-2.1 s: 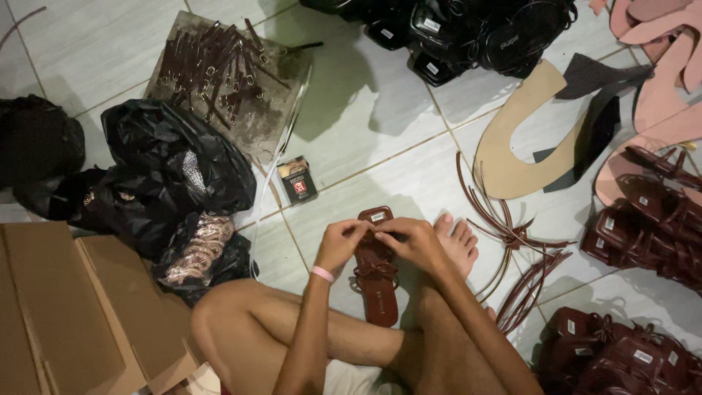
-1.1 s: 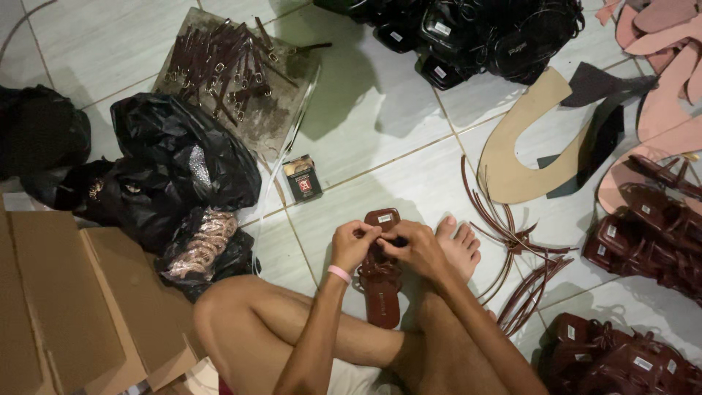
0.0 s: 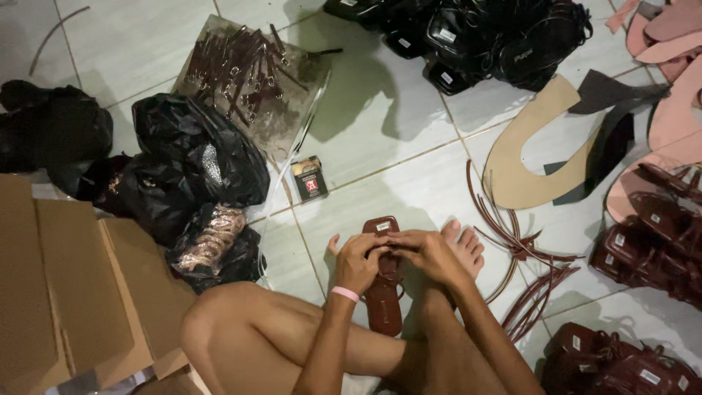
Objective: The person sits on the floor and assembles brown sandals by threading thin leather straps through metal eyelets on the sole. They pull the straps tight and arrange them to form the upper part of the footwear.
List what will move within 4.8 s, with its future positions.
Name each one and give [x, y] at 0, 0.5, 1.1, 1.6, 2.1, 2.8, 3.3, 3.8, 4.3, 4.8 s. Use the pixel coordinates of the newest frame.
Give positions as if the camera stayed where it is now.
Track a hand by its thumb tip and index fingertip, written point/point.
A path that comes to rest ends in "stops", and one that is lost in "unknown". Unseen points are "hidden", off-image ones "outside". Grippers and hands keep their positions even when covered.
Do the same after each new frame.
brown strappy sandal: [383, 276] [384, 277] [389, 280] [388, 276] [393, 278] [385, 214] [386, 188] [362, 163] [357, 157] [357, 157]
brown strappy sandal: hidden hidden hidden hidden outside outside outside outside outside [373, 218]
left hand: [383, 248]/[385, 243] [384, 251]/[386, 242] [394, 256]/[394, 249] [392, 255]/[387, 235] [395, 250]/[398, 242] [376, 189]/[374, 165] [419, 262]/[422, 234] [391, 229]/[385, 206] [399, 239]/[393, 215] [389, 250]/[381, 237]
right hand: [398, 253]/[391, 235] [400, 247]/[393, 235] [403, 248]/[400, 240] [404, 240]/[399, 230] [408, 245]/[404, 235] [440, 228]/[433, 215] [444, 226]/[442, 215] outside [468, 236]/[474, 239] [466, 250]/[461, 237]

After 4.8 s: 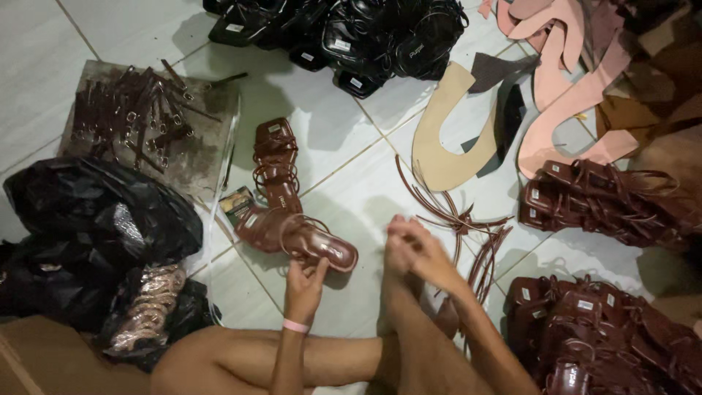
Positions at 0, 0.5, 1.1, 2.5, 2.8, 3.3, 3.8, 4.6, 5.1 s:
brown strappy sandal: [296, 237] [343, 271] [338, 270] [331, 273] [329, 274] [327, 274] [316, 287] stops
thin brown leather strap: hidden hidden hidden [466, 256] [469, 267] [489, 268] [371, 205] [370, 194] [345, 229]
left hand: [326, 260]/[316, 250] [336, 310]/[331, 283] [332, 301]/[322, 285] [326, 276]/[322, 260] [326, 276]/[320, 259] [327, 279]/[318, 255] [314, 290]/[315, 275] [326, 288]/[311, 264] [326, 285]/[333, 263]
right hand: [395, 241]/[389, 230] [445, 215]/[453, 200] [454, 193]/[453, 191] [445, 245]/[462, 233] [456, 257]/[455, 251] [493, 266]/[483, 265] [380, 215]/[372, 208] [375, 189]/[365, 194] [348, 215]/[342, 210]

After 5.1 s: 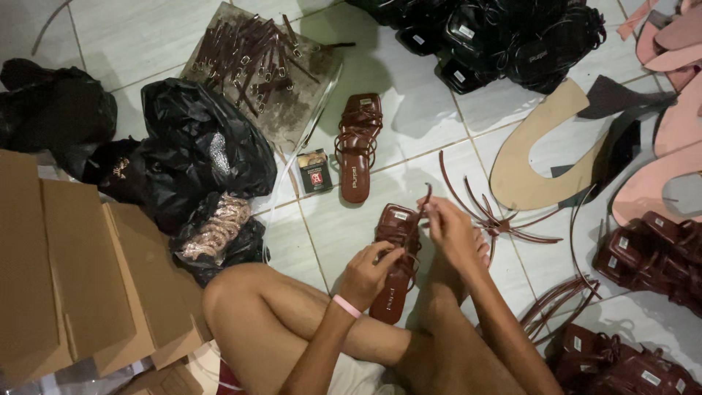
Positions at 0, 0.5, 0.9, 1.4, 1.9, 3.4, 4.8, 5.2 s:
brown strappy sandal: [394, 262] [395, 264] [405, 262] [410, 263] [401, 272] [398, 251] [388, 241] [389, 243]
thin brown leather strap: [420, 219] [416, 220] [414, 228] [409, 236] [407, 243] [420, 227] [419, 236] [424, 249]
left hand: [385, 266]/[400, 248] [395, 276]/[407, 270] [410, 273]/[414, 263] [398, 259]/[405, 251] [403, 274]/[407, 267] [417, 245]/[417, 241] [408, 242]/[408, 235] [406, 237]/[403, 235]
right hand: [428, 207]/[422, 200] [419, 214]/[415, 210] [415, 229]/[415, 221] [411, 244]/[409, 235] [412, 240]/[411, 231] [461, 292]/[462, 261] [415, 231]/[414, 237] [440, 265]/[434, 255]

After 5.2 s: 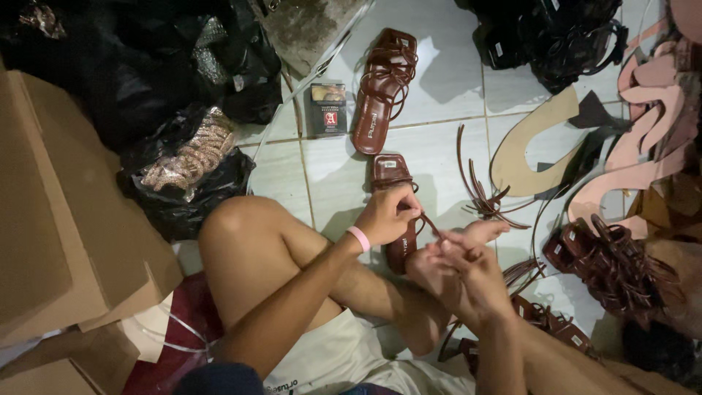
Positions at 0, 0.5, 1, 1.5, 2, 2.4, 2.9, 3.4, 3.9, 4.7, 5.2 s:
thin brown leather strap: [432, 227] [445, 232] [440, 245] [448, 225] [435, 234] [433, 233] [426, 227] [423, 227] [432, 230] [440, 238] [440, 259]
left hand: [417, 211]/[414, 208] [423, 228]/[422, 224] [420, 219]/[414, 220] [418, 221]/[416, 220] [421, 220]/[417, 216] [422, 220]/[417, 218] [416, 219]/[414, 215] [416, 218]/[416, 214] [417, 218]/[416, 216] [416, 217]/[416, 219] [414, 213]/[414, 214]
right hand: [445, 246]/[437, 235] [454, 242]/[442, 238] [457, 275]/[449, 275] [442, 263]/[449, 258] [414, 259]/[413, 252] [405, 247]/[406, 239] [432, 231]/[445, 216] [423, 236]/[423, 214] [443, 239]/[443, 232] [444, 249]/[427, 239] [430, 248]/[423, 242]

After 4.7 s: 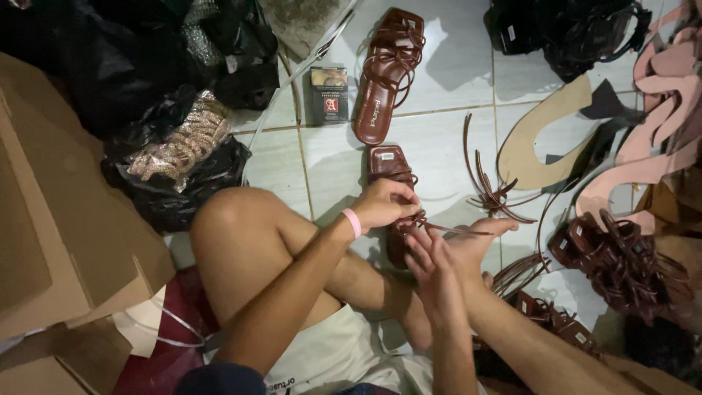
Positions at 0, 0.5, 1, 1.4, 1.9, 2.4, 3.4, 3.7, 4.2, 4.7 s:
thin brown leather strap: [441, 228] [439, 250] [439, 248] [428, 226] [450, 226] [443, 221] [441, 225] [436, 233] [425, 221] [421, 221]
left hand: [417, 206]/[417, 209] [415, 202]/[415, 203] [409, 224]/[421, 197] [415, 214]/[417, 201] [416, 209]/[417, 199] [417, 209]/[417, 193] [415, 204]/[417, 193] [419, 211]/[420, 193] [416, 212]/[414, 203] [415, 210]/[416, 203]
right hand: [444, 240]/[427, 229] [430, 238]/[423, 232] [422, 233]/[417, 228] [437, 224]/[429, 223] [434, 224]/[425, 223] [447, 221]/[440, 215] [474, 231]/[470, 223] [473, 233]/[475, 221] [439, 213]/[439, 208] [434, 211]/[431, 208]

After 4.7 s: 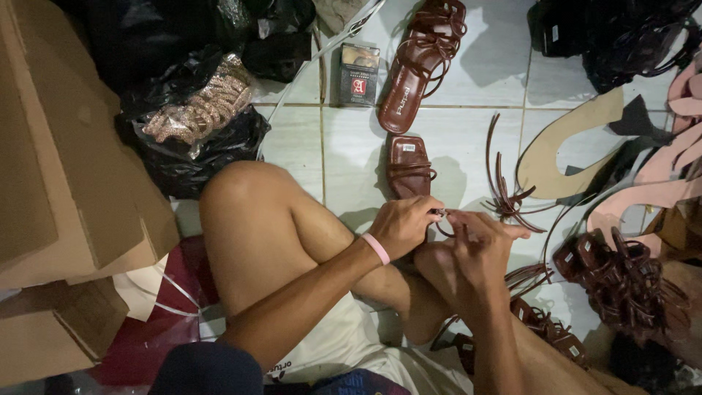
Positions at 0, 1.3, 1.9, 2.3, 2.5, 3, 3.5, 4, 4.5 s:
left hand: [436, 215]/[438, 207] [441, 223]/[440, 203] [431, 208]/[437, 194] [424, 200]/[429, 188] [417, 197]/[423, 189] [407, 236]/[423, 225] [422, 222]/[438, 223] [426, 226]/[442, 225] [438, 223]/[446, 216]
right hand: [456, 219]/[453, 215] [455, 223]/[448, 214] [440, 230]/[446, 209] [429, 219]/[441, 205] [431, 220]/[439, 202] [433, 220]/[441, 199] stops

